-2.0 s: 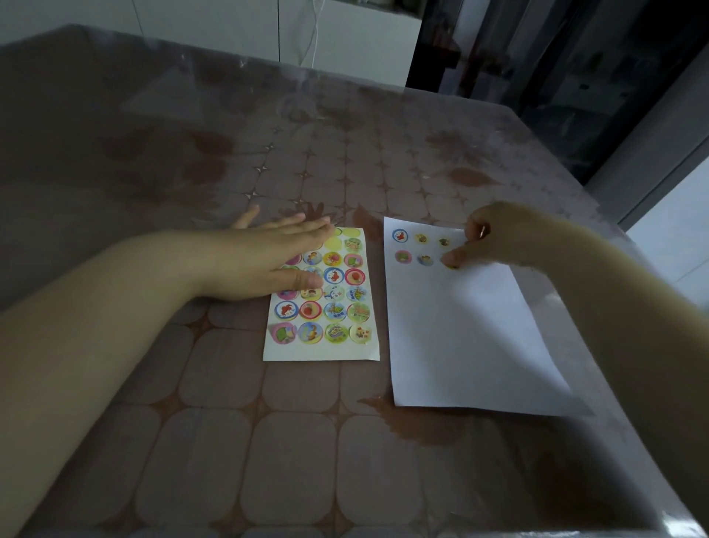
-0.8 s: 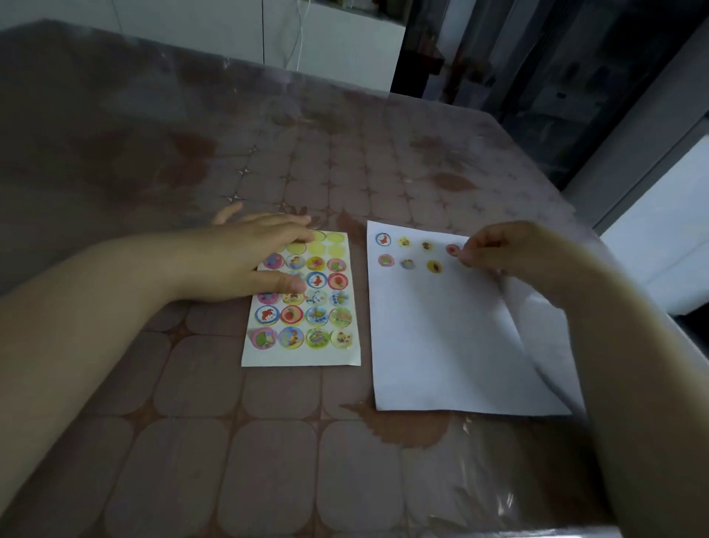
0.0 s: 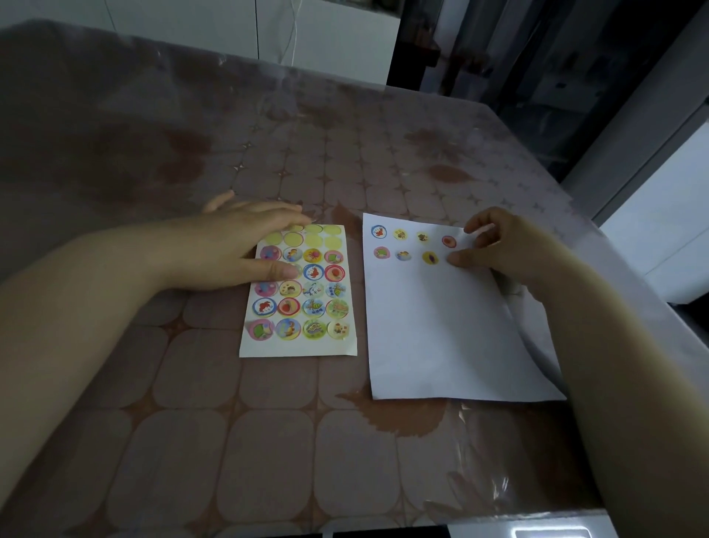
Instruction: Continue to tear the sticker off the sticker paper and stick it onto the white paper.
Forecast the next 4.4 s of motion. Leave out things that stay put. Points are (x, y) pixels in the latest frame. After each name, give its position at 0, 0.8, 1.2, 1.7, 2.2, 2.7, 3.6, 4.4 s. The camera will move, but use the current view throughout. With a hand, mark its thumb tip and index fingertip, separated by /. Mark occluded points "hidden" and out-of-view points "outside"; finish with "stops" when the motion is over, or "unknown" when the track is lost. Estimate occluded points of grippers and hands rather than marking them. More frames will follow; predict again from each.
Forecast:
round pink sticker: (270, 254) (270, 254) (270, 254) (269, 253) (268, 249) (314, 202) (381, 269) (380, 266)
left hand: (296, 270)/(317, 217) (259, 261)/(282, 199) (260, 233)/(276, 194) (266, 284)/(283, 218) (266, 286)/(289, 228) (269, 292)/(291, 225) (272, 284)/(288, 215) (272, 289)/(299, 224)
right hand: (444, 253)/(461, 234) (453, 238)/(464, 255) (293, 256)/(293, 244) (266, 246)/(268, 242) (263, 243)/(264, 245) (306, 196)/(311, 199) (376, 267)/(384, 264) (341, 250)/(338, 248)

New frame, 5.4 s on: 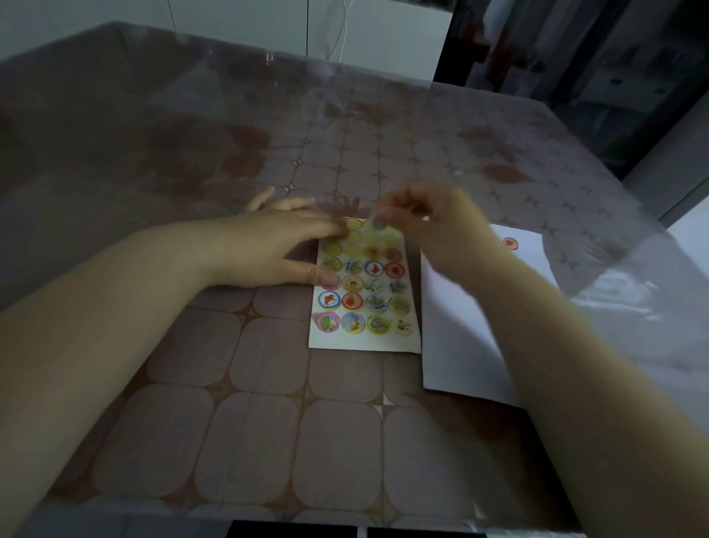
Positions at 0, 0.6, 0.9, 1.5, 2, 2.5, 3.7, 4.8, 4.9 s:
round pale blue sticker: (379, 221) (467, 266) (461, 270) stops
round yellow sticker with red picture: (373, 253) (373, 253) (373, 253) (373, 253) (373, 252) (372, 253) (488, 277) hidden hidden
left hand: (340, 286)/(354, 229) (331, 280)/(348, 228) (326, 276)/(344, 227) (336, 278)/(352, 226) (342, 287)/(358, 229) (337, 284)/(358, 231) (330, 276)/(350, 227) (337, 281)/(364, 217) (345, 283)/(373, 217)
right hand: (378, 207)/(374, 215) (463, 258)/(464, 262) (455, 261)/(458, 263) (465, 249)/(483, 250) (373, 249)/(376, 241) (378, 251)/(373, 247) (479, 271)/(488, 261) (390, 247)/(393, 233) (405, 231)/(406, 231)

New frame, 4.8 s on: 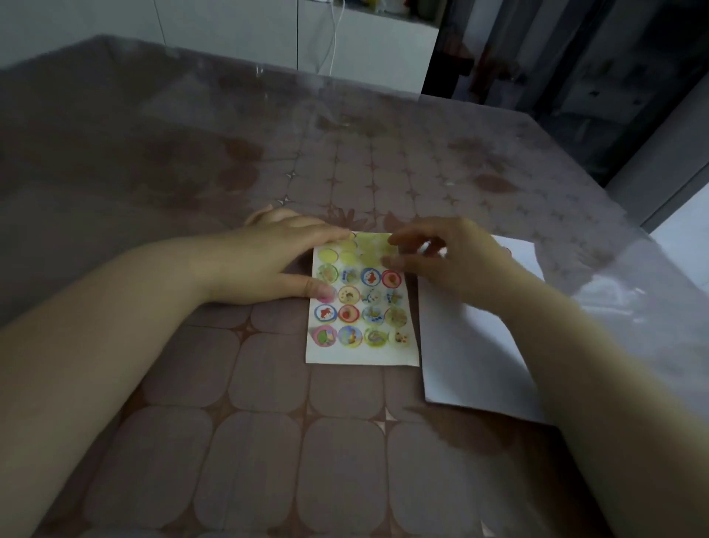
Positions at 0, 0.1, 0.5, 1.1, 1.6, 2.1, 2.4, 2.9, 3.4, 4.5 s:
round pink-rimmed sticker with green picture: (389, 261) (389, 261) (389, 261) (381, 248) (386, 248) (388, 249) (395, 257) (519, 280) (510, 288) hidden
left hand: (335, 292)/(358, 227) (342, 294)/(368, 227) (346, 298)/(376, 225) (338, 294)/(370, 224) (333, 287)/(367, 226) (333, 293)/(365, 237) (341, 292)/(358, 251) (323, 286)/(346, 246) (319, 287)/(341, 248) (362, 308)/(389, 277)
right hand: (386, 257)/(387, 243) (400, 241)/(401, 240) (397, 240)/(402, 225) (377, 250)/(384, 218) (377, 265)/(373, 234) (384, 249)/(383, 245) (393, 253)/(391, 251) (512, 278)/(511, 277) (500, 284)/(507, 273) (381, 277)/(391, 272)

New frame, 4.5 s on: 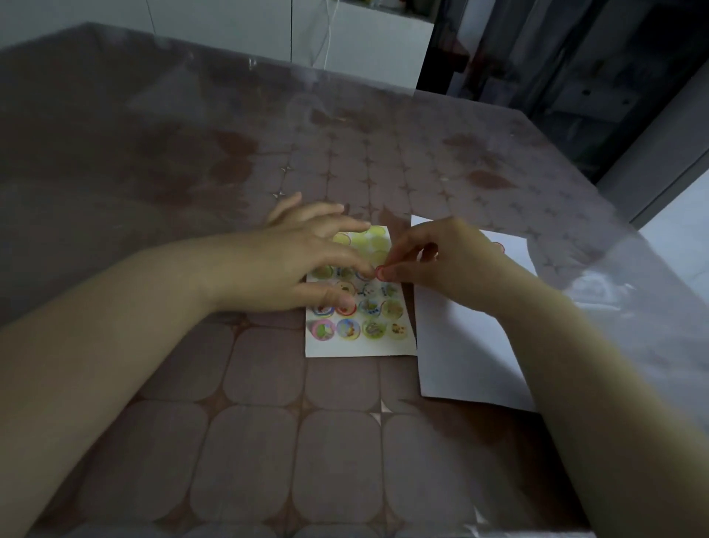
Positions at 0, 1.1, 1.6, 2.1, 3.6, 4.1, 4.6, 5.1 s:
round red-rimmed sticker: (384, 273) (386, 271) (453, 273) (432, 296) hidden (431, 294) stops
round blue-rimmed sticker with red picture: (364, 270) (364, 270) (364, 270) (364, 270) (374, 267) (463, 298) stops
left hand: (358, 304)/(384, 273) (362, 328)/(383, 253) (365, 326)/(388, 254) (372, 343)/(394, 250) (345, 334)/(359, 276) (345, 331)/(364, 279) (345, 319)/(374, 256) (332, 299)/(349, 232)
right hand: (376, 273)/(386, 268) (380, 263)/(390, 261) (443, 280)/(448, 276) (423, 293)/(433, 291) (372, 262)/(370, 259) (450, 293)/(454, 295) (441, 293)/(459, 271) (448, 295)/(468, 285)

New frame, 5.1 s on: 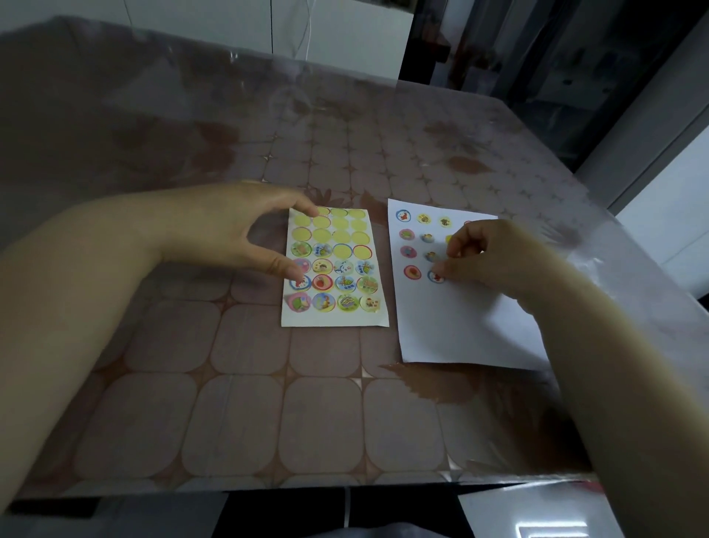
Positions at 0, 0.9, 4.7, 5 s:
round blue-rimmed sticker with red picture: (436, 275) hidden hidden (432, 261)
round sticker with blue and green picture: (322, 251) (320, 247) hidden (454, 263)
round yellow-green sticker: (301, 250) (301, 250) (326, 216) (492, 239)
right hand: (429, 272)/(447, 262) (324, 241)/(318, 243) (319, 216)/(323, 211) (475, 240)/(480, 236)

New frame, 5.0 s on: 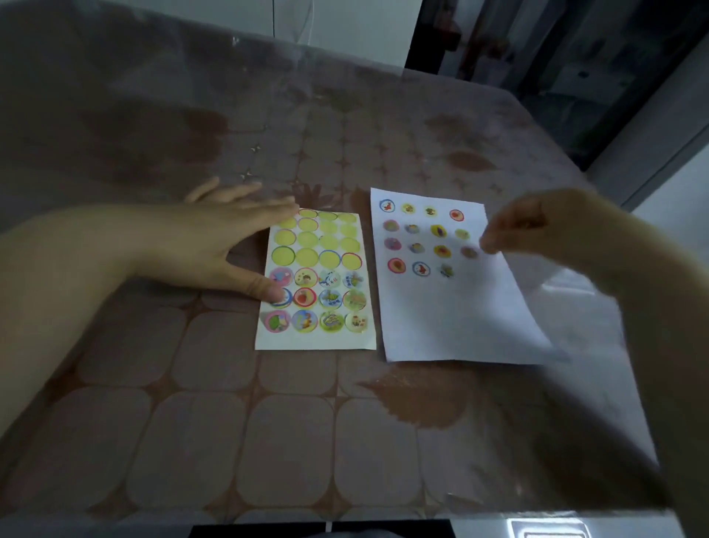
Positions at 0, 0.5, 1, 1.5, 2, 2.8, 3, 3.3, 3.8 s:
round yellow-green sticker: (487, 246) (473, 271) stops
round cream cartoon sticker: (306, 277) (306, 277) (306, 277) (306, 277) hidden hidden hidden hidden (311, 233)
right hand: (470, 246)/(476, 242) (461, 266)/(468, 262) (465, 257)/(487, 259) (353, 255)/(350, 247) (273, 283)/(266, 265) (275, 275)/(266, 271) (269, 285)/(266, 269) (271, 280)/(268, 275) (304, 213)/(304, 254)

